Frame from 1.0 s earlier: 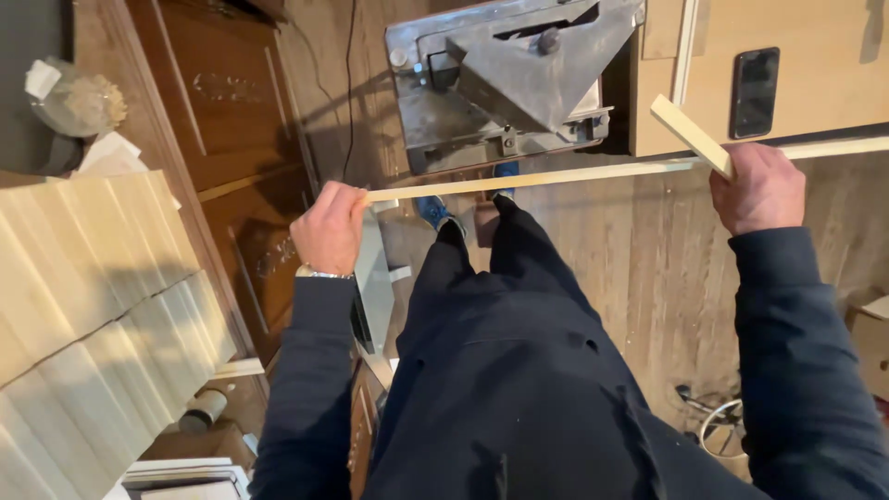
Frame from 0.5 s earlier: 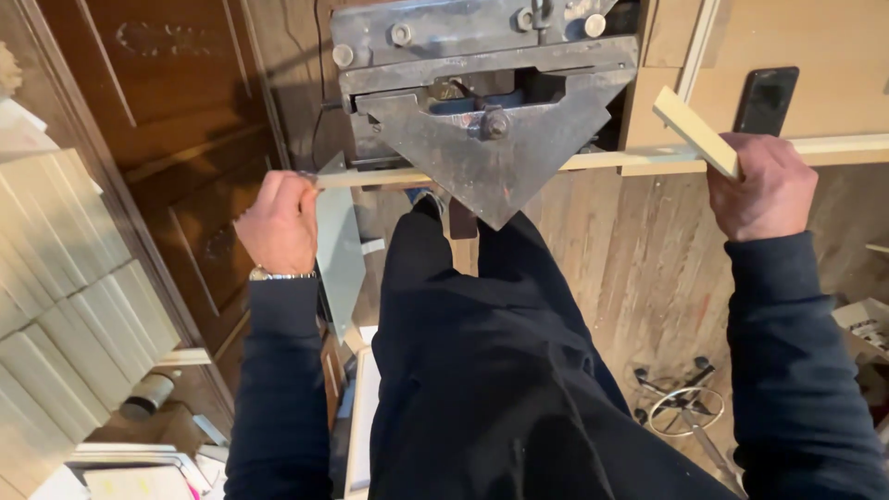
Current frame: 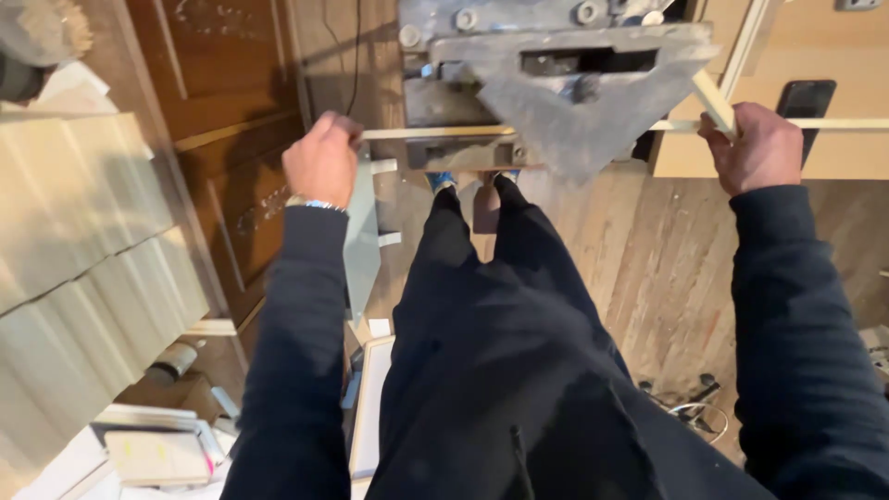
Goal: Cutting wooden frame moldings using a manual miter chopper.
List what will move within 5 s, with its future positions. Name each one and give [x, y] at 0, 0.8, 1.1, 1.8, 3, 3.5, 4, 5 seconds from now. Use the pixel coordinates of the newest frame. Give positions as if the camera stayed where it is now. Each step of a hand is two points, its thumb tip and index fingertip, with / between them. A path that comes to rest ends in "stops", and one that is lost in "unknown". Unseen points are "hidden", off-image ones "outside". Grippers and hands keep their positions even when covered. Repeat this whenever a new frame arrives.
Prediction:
long thin wooden molding strip: [661, 126] [519, 141] [518, 135] [527, 141] [518, 144] [512, 142] [495, 146] [496, 148]
short wooden molding piece: [714, 103] [437, 198] [408, 241] [426, 131] [402, 139] [392, 136] [378, 137] [374, 217]
left hand: [352, 134]/[356, 130] [334, 144]/[354, 137] [326, 143]/[350, 135] [365, 123]/[339, 132] [342, 141]/[346, 131] [346, 145]/[341, 129] [339, 142]/[325, 129] [375, 207]/[372, 192]
right hand: [707, 134]/[719, 134] [484, 226]/[479, 205] [443, 258]/[411, 223] [439, 138]/[431, 125] [428, 146]/[421, 141] [433, 150]/[416, 140] [425, 151]/[406, 139] [428, 149]/[419, 130]

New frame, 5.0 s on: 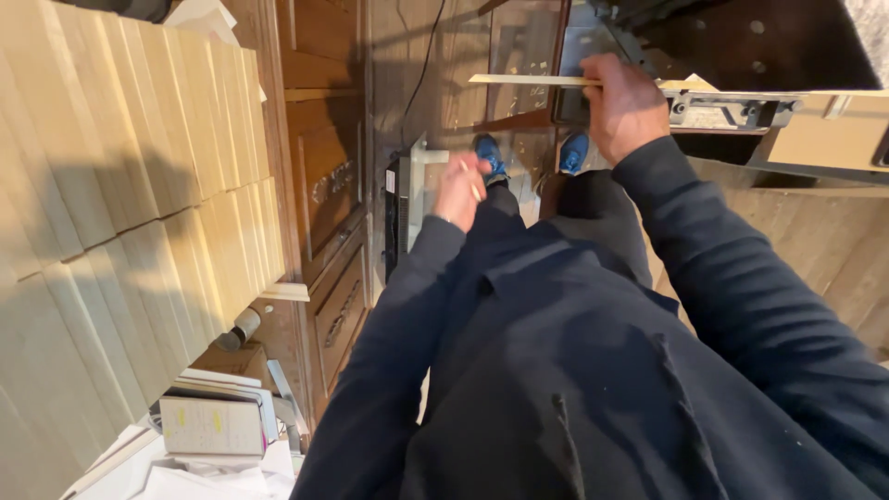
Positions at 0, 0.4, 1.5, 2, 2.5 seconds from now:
short wooden molding piece: [472, 182] [514, 132] [545, 36] [575, 46] hidden
left hand: [476, 171]/[473, 156] [518, 138]/[521, 112] [561, 44]/[557, 4] [567, 47]/[570, 34] [579, 64]/[575, 50]
right hand: [590, 89]/[589, 65] [587, 88]/[595, 73] [593, 87]/[612, 77] [591, 95]/[606, 75] [591, 99]/[607, 91]

